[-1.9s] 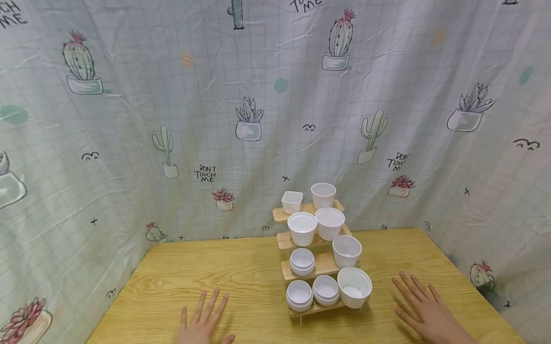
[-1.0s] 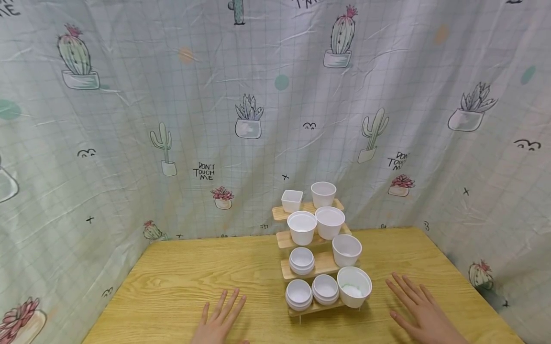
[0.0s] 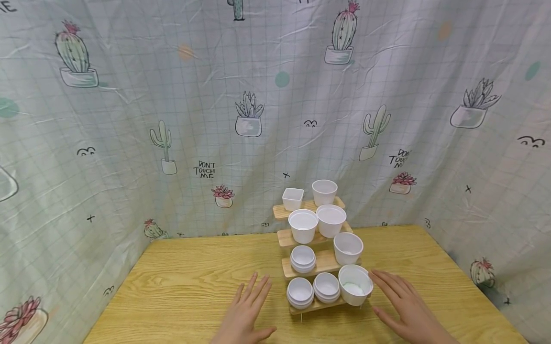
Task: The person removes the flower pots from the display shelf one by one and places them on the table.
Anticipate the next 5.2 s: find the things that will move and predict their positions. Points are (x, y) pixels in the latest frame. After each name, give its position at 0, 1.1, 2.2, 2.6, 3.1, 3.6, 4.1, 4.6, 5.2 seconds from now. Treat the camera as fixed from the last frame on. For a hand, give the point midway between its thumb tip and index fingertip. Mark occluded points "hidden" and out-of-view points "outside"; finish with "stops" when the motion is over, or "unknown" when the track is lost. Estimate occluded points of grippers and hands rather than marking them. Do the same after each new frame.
large white tapered flower pot: (356, 285) (356, 285) (356, 285) (355, 286) (357, 285) (363, 287) (371, 288) (377, 288) (386, 283)
left hand: (273, 306) (291, 295) (292, 291) unknown
right hand: (369, 291) (351, 291) (340, 288) (339, 288) (342, 287) (346, 289) (354, 290) (362, 288) (370, 283)

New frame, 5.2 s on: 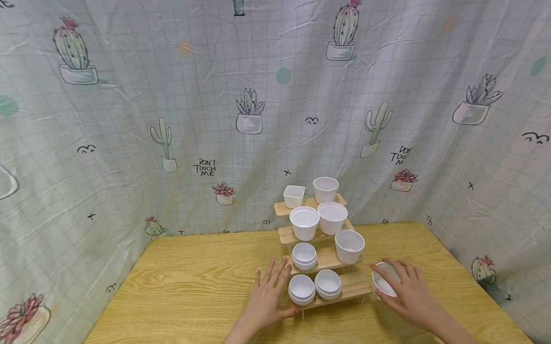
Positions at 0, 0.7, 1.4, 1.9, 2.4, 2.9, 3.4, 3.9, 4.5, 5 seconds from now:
large white tapered flower pot: (387, 280) (395, 271) (392, 258) (386, 248) (384, 240) (382, 237) (380, 236) (379, 237) stops
right hand: (371, 280) (379, 270) (378, 256) (373, 246) (373, 236) (371, 232) stops

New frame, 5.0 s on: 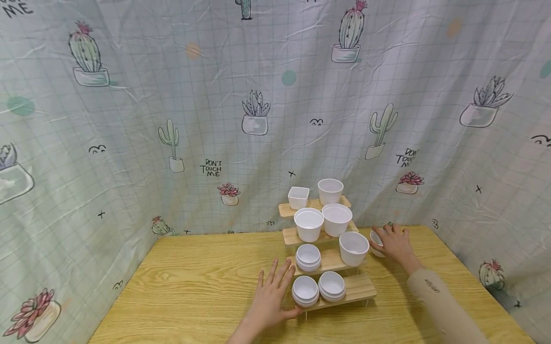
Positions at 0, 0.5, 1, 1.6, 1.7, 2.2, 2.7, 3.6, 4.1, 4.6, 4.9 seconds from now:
right hand: (371, 236) (371, 236) (374, 238) (376, 239) (377, 241) (382, 244) (379, 251) (371, 270) (363, 278) (355, 286) (346, 288)

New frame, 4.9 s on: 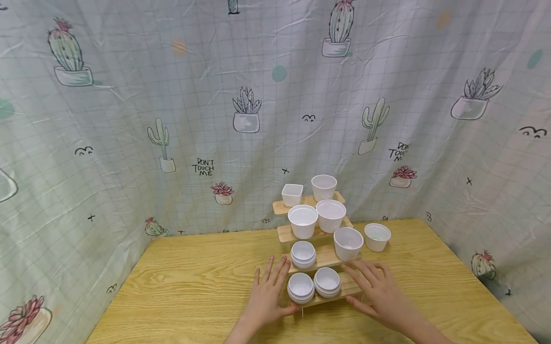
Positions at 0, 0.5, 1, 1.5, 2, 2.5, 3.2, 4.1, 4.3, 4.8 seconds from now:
small white ribbed flower pot: (327, 282) (327, 282) (327, 282) (327, 282) (327, 283) (329, 284) (332, 286) (343, 290) (346, 290) (353, 290)
right hand: (342, 283) (327, 288) (319, 287) (317, 290) (317, 291) (319, 291) (321, 292) (329, 295) (333, 296) (341, 295)

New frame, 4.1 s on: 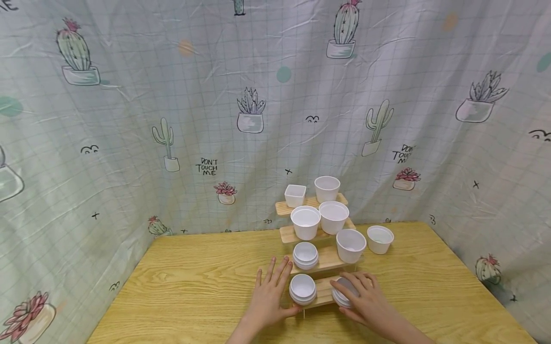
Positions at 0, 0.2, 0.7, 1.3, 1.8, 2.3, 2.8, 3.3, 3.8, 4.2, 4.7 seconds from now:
small white ribbed flower pot: (345, 291) (348, 292) (355, 292) (365, 291) (374, 290) (381, 286) (388, 280) (397, 274) (403, 269) (406, 264) (408, 256)
right hand: (331, 297) (335, 298) (343, 297) (354, 295) (362, 294) (369, 288) (378, 280) (387, 276) (393, 269) (397, 265) (399, 257)

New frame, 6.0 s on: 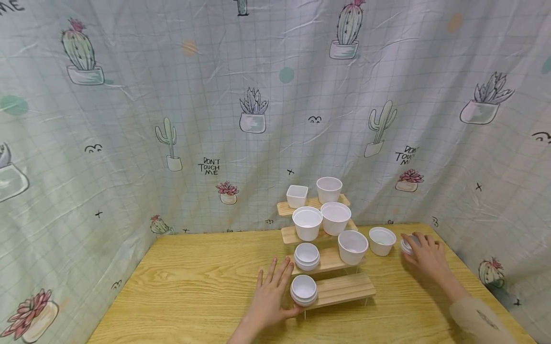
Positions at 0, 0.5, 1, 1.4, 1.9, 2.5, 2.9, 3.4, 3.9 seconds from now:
right hand: (402, 245) (402, 243) (400, 243) (399, 243) (398, 242) (397, 243) (398, 245) (400, 246) (390, 248)

